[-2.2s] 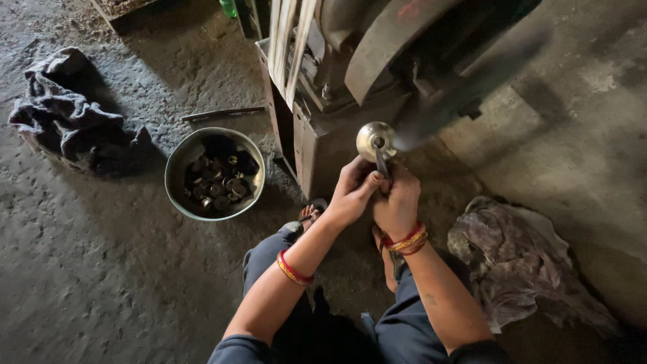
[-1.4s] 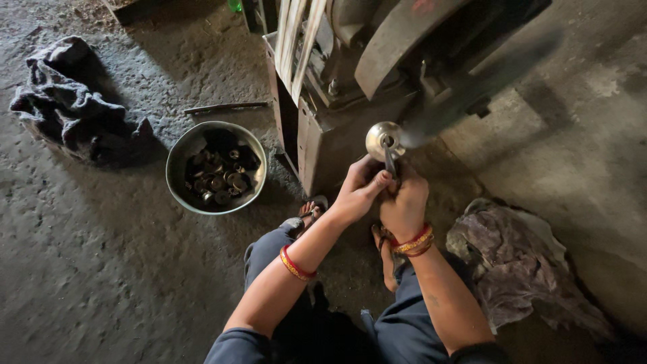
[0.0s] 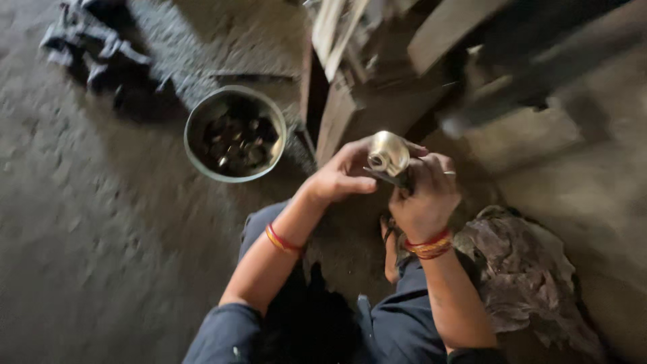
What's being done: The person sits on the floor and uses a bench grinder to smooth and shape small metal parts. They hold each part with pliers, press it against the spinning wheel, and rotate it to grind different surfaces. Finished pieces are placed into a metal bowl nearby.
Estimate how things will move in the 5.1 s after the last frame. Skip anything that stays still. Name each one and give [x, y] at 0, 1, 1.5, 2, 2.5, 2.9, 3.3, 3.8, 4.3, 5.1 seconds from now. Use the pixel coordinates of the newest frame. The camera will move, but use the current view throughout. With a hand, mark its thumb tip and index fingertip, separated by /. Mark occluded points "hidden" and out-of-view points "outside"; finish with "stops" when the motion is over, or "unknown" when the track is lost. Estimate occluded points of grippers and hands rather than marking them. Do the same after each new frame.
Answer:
pliers with orange handles: [392, 179] [313, 210] [331, 196] [368, 175] [389, 255] [398, 289] [410, 277] [452, 264] [362, 244] [416, 181]
round brass part: [387, 153] [265, 219] [222, 173] [207, 173] [181, 174] stops
round brass part: hidden hidden hidden hidden [437, 252] [437, 252] [453, 261] [528, 232] [265, 258] [369, 172]
left hand: [371, 191]/[404, 152] [275, 213]/[277, 196] [227, 169]/[223, 156] [248, 209]/[252, 201] [205, 175]/[210, 165] [239, 180]/[246, 170] [243, 181]/[249, 175] [327, 203]/[321, 203] [341, 239]/[355, 206] [395, 208]/[400, 163]
right hand: [402, 175]/[409, 165] [335, 215]/[307, 198] [357, 202]/[334, 184] [371, 194]/[365, 180] [461, 286]/[457, 288] [396, 299]/[406, 297] [406, 283]/[417, 284] [434, 269]/[447, 287] [349, 259]/[351, 248] [410, 180]/[410, 176]

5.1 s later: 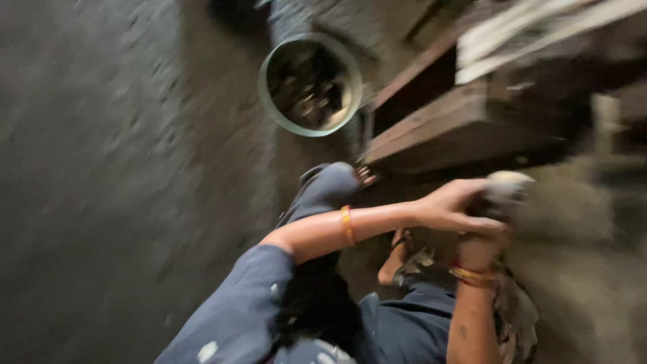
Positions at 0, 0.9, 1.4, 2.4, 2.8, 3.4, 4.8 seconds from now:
pliers with orange handles: [487, 210] [484, 218] [491, 209] [500, 214] [514, 221] [539, 223] [482, 198]
round brass part: [508, 189] [577, 201] [561, 190] [568, 196] [580, 186] [598, 185] [521, 163]
left hand: [492, 228]/[509, 191] [512, 230]/[502, 213] [510, 222]/[498, 209] [515, 229]/[499, 212] [511, 241]/[512, 210] [516, 237]/[530, 212] [494, 197]/[483, 202]
right hand: [483, 207]/[481, 203] [463, 212]/[460, 209] [463, 211]/[466, 199] [475, 223]/[478, 213] [499, 234]/[491, 227] [526, 238]/[508, 249] [475, 249]/[471, 196]

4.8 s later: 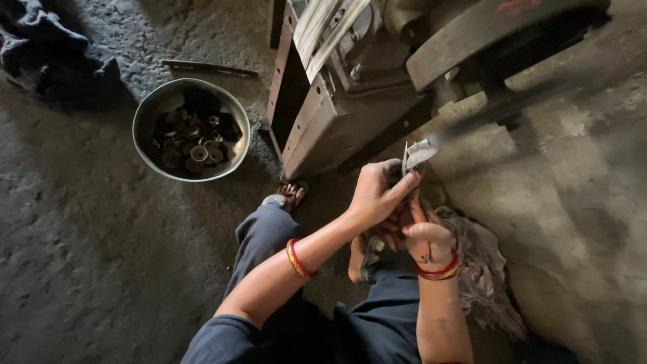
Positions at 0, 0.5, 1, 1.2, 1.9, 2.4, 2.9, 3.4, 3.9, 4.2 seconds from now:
pliers with orange handles: [406, 177] [412, 177] [398, 176] [392, 171] [426, 183] [431, 178] [435, 181] [425, 182] [403, 174] [405, 171]
round brass part: [421, 153] [426, 154] [407, 150] [399, 146] [428, 153] [435, 149] [440, 153] [432, 159] [422, 159] [429, 156]
left hand: [416, 175]/[409, 181] [423, 178]/[414, 179] [407, 180]/[413, 186] [407, 167]/[413, 176] [442, 187]/[444, 197] [450, 181]/[448, 196] [453, 187]/[449, 200] [445, 185]/[448, 201] [415, 182]/[417, 193] [418, 179]/[417, 192]
right hand: [414, 229]/[397, 178] [431, 228]/[403, 190] [406, 223]/[397, 187] [385, 223]/[421, 191] [427, 229]/[453, 200] [428, 228]/[453, 196] [429, 230]/[458, 202] [414, 232]/[451, 213] [399, 231]/[400, 201] [410, 227]/[367, 208]

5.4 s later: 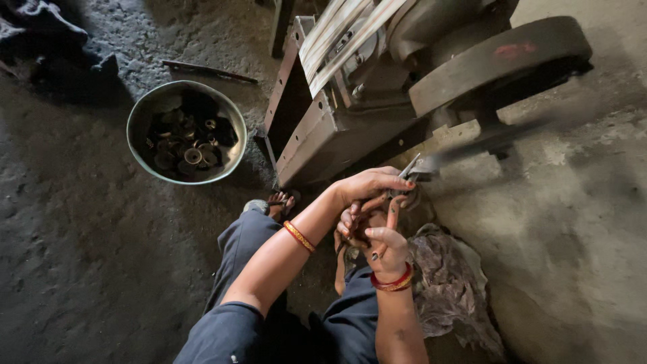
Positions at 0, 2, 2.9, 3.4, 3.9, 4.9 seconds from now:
pliers with orange handles: [400, 178] [431, 138] [383, 149] [384, 161] [389, 158] [389, 155]
round brass part: [425, 167] [449, 120] [406, 139] [410, 153] [411, 145] [406, 137]
right hand: [375, 233]/[363, 203] [334, 163]/[325, 143] [346, 190]/[356, 167] [345, 197]/[360, 174] [349, 195]/[364, 170] [359, 199]/[362, 173]

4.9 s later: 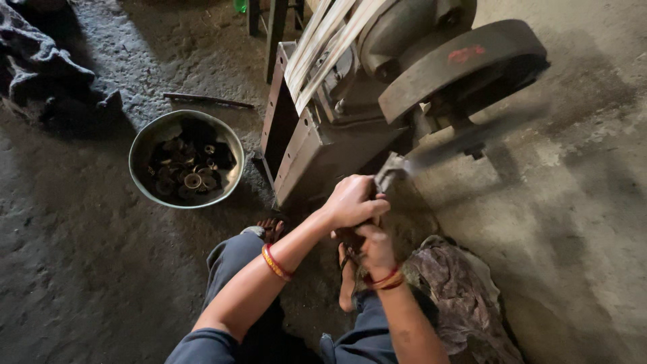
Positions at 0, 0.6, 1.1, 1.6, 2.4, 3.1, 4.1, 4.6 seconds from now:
pliers with orange handles: [382, 184] [389, 203] [396, 199] [398, 201] [400, 197] [397, 197] [405, 194] [406, 193]
round brass part: [396, 166] [399, 180] [405, 176] [408, 179] [410, 174] [408, 175] [420, 175] [420, 175]
left hand: [386, 205]/[372, 200] [402, 219]/[401, 223] [409, 214]/[406, 217] [410, 216]/[408, 217] [413, 213]/[412, 212] [408, 215]/[404, 210] [417, 210]/[406, 218] [419, 208]/[407, 211]
right hand: [359, 229]/[360, 204] [401, 251]/[382, 233] [405, 247]/[387, 248] [406, 250]/[388, 250] [408, 247]/[390, 247] [401, 245]/[387, 223] [405, 239]/[380, 237] [407, 238]/[385, 234]

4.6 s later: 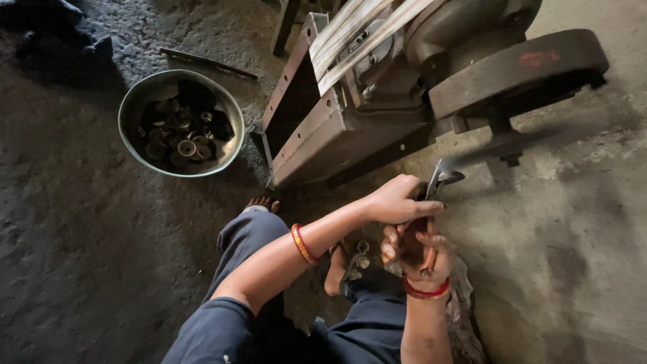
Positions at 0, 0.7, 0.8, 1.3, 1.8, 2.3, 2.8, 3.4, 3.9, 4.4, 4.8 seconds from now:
pliers with orange handles: [431, 190] [417, 191] [419, 190] [422, 186] [428, 183] [416, 189] [429, 185] [419, 189] [421, 189] [410, 209] [370, 238]
round brass part: [449, 174] [435, 171] [435, 171] [436, 163] [442, 163] [431, 169] [439, 164] [432, 169] [436, 169] [427, 188] [382, 207]
left hand: [442, 208]/[426, 208] [432, 211]/[426, 208] [430, 211]/[425, 208] [434, 204]/[418, 202] [436, 202]/[420, 201] [429, 206]/[416, 205] [441, 201]/[420, 211] [425, 206]/[422, 210] [429, 205]/[423, 211] [411, 226]/[420, 213] [357, 216]/[401, 177]
right hand: [425, 236]/[403, 228] [408, 239]/[398, 214] [411, 240]/[394, 226] [418, 236]/[403, 226] [422, 235]/[410, 224] [413, 239]/[394, 235] [429, 239]/[410, 223] [421, 242]/[399, 229] [425, 244]/[400, 228] [417, 265]/[401, 252] [397, 285]/[372, 278]

